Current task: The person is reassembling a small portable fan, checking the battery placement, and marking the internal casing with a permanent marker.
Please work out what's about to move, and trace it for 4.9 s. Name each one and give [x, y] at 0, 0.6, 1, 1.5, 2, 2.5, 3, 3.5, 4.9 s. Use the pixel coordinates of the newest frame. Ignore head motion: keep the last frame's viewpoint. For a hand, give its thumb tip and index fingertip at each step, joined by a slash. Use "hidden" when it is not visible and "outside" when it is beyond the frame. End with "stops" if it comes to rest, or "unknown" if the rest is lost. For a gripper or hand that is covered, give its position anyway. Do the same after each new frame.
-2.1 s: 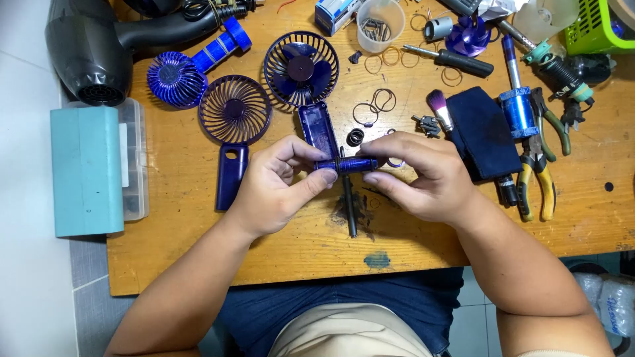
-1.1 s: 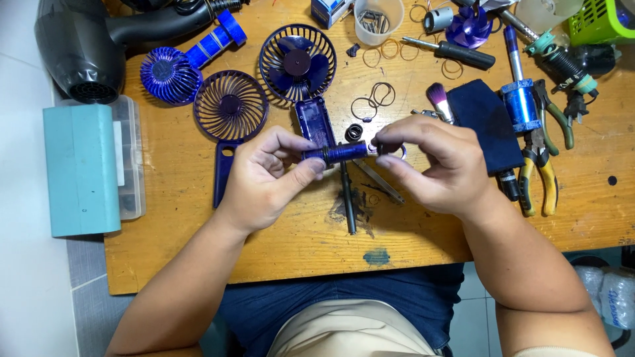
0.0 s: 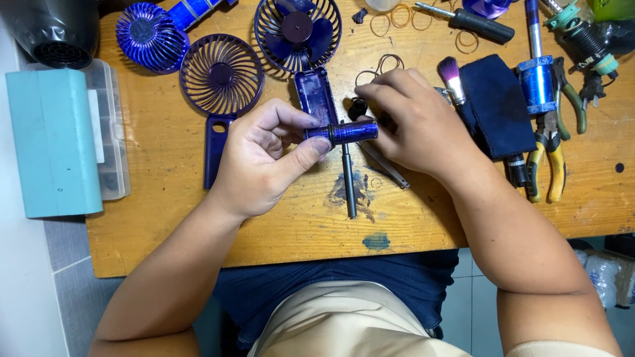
blue cylindrical battery: [341, 133] [359, 151] [360, 152] [362, 152] [360, 155] [358, 152] [355, 148] [351, 146] [342, 132]
left hand: [324, 146]/[318, 127] [345, 162]/[332, 145] [341, 161]/[337, 140] [342, 161]/[338, 140] [341, 161]/[338, 142] [338, 157]/[333, 139] [334, 155]/[328, 138] [330, 154]/[325, 134] [326, 144]/[312, 129]
right hand: [364, 119]/[361, 92] [347, 185]/[351, 127] [351, 163]/[350, 143] [357, 160]/[356, 144] [355, 164]/[350, 145] [356, 163]/[349, 141] [360, 167]/[361, 137] [369, 157]/[368, 133] [366, 112]/[361, 88]

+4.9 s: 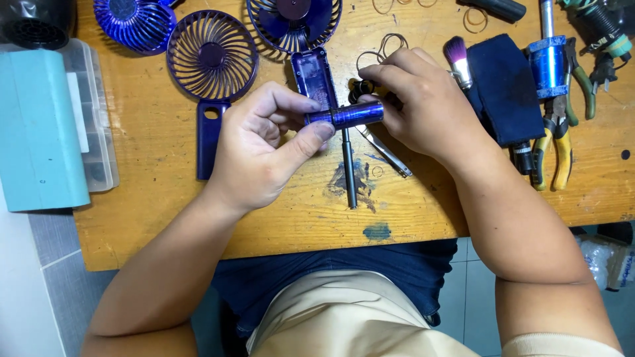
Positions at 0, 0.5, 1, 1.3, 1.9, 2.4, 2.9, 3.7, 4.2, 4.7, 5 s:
blue cylindrical battery: [344, 117] [351, 122] [365, 144] [361, 133] [366, 138] [363, 136] [360, 133] [357, 129] [359, 133] [354, 127] [359, 134]
small black ring: hidden hidden hidden hidden hidden [370, 136] [375, 133] [381, 129] [382, 134] [385, 127] [385, 135]
left hand: [327, 130]/[312, 113] [334, 137]/[320, 118] [352, 153]/[336, 133] [344, 145]/[325, 127] [348, 147]/[331, 130] [347, 147]/[329, 128] [343, 143]/[325, 126] [339, 139]/[320, 123] [343, 142]/[325, 125] [334, 137]/[315, 121] [341, 143]/[323, 125]
right hand: [368, 95]/[363, 70] [367, 112]/[371, 57] [352, 157]/[347, 131] [360, 150]/[367, 118] [357, 154]/[358, 123] [355, 158]/[363, 117] [365, 150]/[372, 116] [369, 145]/[379, 111] [359, 150]/[365, 118] [370, 142]/[379, 109] [357, 151]/[363, 117]

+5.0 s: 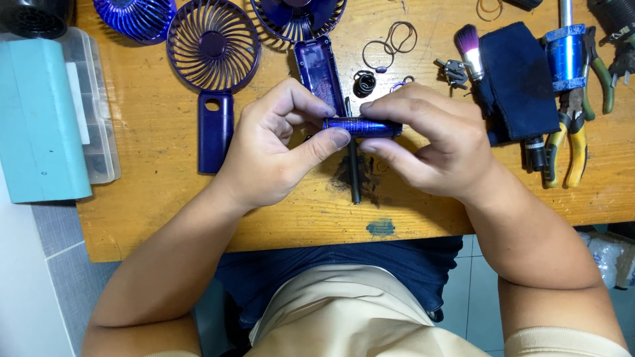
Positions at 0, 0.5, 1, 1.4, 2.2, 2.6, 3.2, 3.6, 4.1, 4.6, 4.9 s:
blue cylindrical battery: [362, 127] [360, 123] [342, 98] [343, 100] [351, 108] [354, 112] [368, 90] [344, 117] [368, 118] [375, 124] [375, 128]
small blue circuit board: hidden hidden hidden hidden hidden [300, 125] [338, 77] [295, 72] [319, 119] hidden hidden
left hand: [343, 136]/[326, 118] [341, 136]/[320, 116] [321, 109]/[298, 96] [323, 114]/[301, 97] [333, 119]/[311, 102] [338, 122]/[327, 99] [352, 154]/[347, 147] [333, 117]/[341, 66] [332, 129]/[336, 93] [340, 136]/[339, 113] [344, 141]/[342, 121]
right hand: [360, 145]/[367, 109] [377, 142]/[386, 100] [390, 57]/[396, 34] [385, 124]/[380, 113] [374, 76]/[373, 63] [412, 98]/[395, 43] [383, 117]/[370, 81] [355, 138]/[355, 103] [398, 114]/[384, 97] [393, 129]/[385, 106] [392, 132]/[385, 110]

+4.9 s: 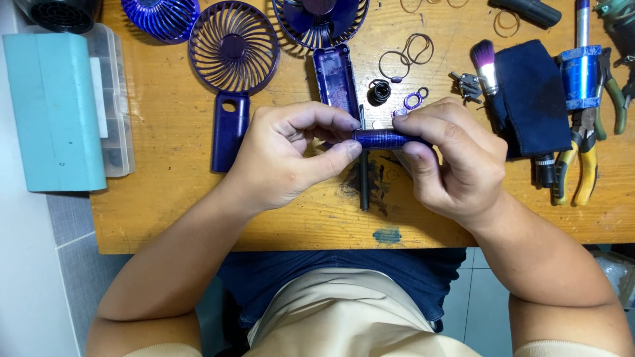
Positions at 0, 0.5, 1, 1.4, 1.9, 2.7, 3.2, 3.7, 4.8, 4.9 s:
blue cylindrical battery: [389, 139] [389, 143] [367, 155] [382, 142] [374, 152] [372, 150] [363, 158] [380, 145] [384, 140] [386, 139]
small black ring: hidden hidden hidden [350, 143] [366, 152] [375, 149] [381, 146] [387, 142] [398, 140] [400, 139]
left hand: [357, 149]/[356, 130] [359, 152]/[358, 133] [369, 165]/[368, 139] [363, 156]/[361, 130] [377, 170]/[372, 135] [378, 167]/[376, 131] [376, 163]/[378, 143] [367, 156]/[367, 135] stops
right hand: [407, 144]/[400, 122] [407, 147]/[399, 128] [383, 163]/[374, 141] [409, 149]/[400, 123] [394, 160]/[387, 130] [397, 154]/[409, 140] [388, 159]/[397, 146] [387, 167]/[396, 112] [389, 153]/[390, 122] [391, 153]/[391, 120]

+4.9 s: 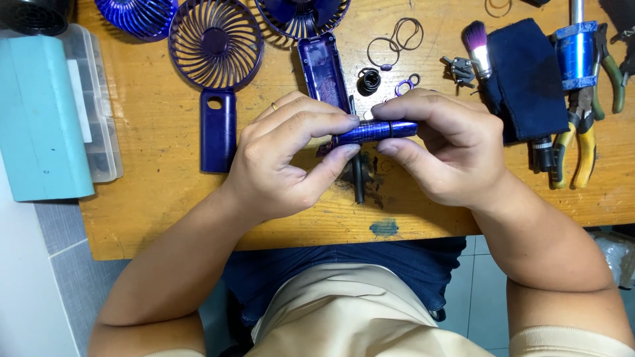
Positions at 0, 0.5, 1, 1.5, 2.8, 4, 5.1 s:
blue cylindrical battery: [375, 131] [370, 124] [374, 128] [369, 128] [351, 102] [354, 98] [454, 34]
small black ring: [390, 130] [395, 119] [399, 125] [402, 124] hidden hidden hidden
small blue circuit board: [324, 144] [319, 144] [321, 146] [318, 145] hidden hidden [296, 86]
left hand: [356, 145]/[352, 124] [351, 140]/[348, 118] [353, 143]/[349, 121] [351, 142]/[345, 122] [334, 118]/[324, 97] [333, 117]/[325, 93] [312, 98]/[314, 68]
right hand: [381, 145]/[381, 110] [394, 135]/[393, 99] [387, 142]/[390, 104] [388, 141]/[386, 105] [420, 82]/[427, 70] [381, 82]/[384, 77] [476, 38]/[472, 17]

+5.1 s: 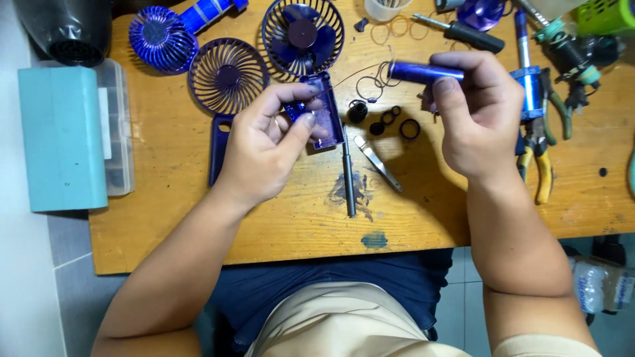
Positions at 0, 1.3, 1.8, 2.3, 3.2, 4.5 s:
blue cylindrical battery: [426, 73] [408, 47] [406, 61] stops
purple fan casing half with grille: [227, 97] [230, 103] [234, 97] [249, 109] [345, 157] [327, 65]
dark navy cloth: [516, 129] [516, 129] [516, 129] [496, 114] [587, 107] [587, 107]
black permanent marker: [505, 171] [505, 171] [505, 171] [505, 171] [534, 138] [500, 78]
small blue circuit board: [300, 111] [408, 74] [408, 79] stops
left hand: [313, 120]/[315, 96] [212, 99]/[196, 119] [242, 157]/[214, 133] [273, 180]/[253, 170] [336, 214]/[338, 200] [304, 109]/[323, 114]
right hand: [442, 77]/[438, 61] [409, 80]/[398, 59] [541, 65]/[538, 47] [515, 143]/[510, 125] [512, 162]/[513, 142] [506, 75]/[498, 57]

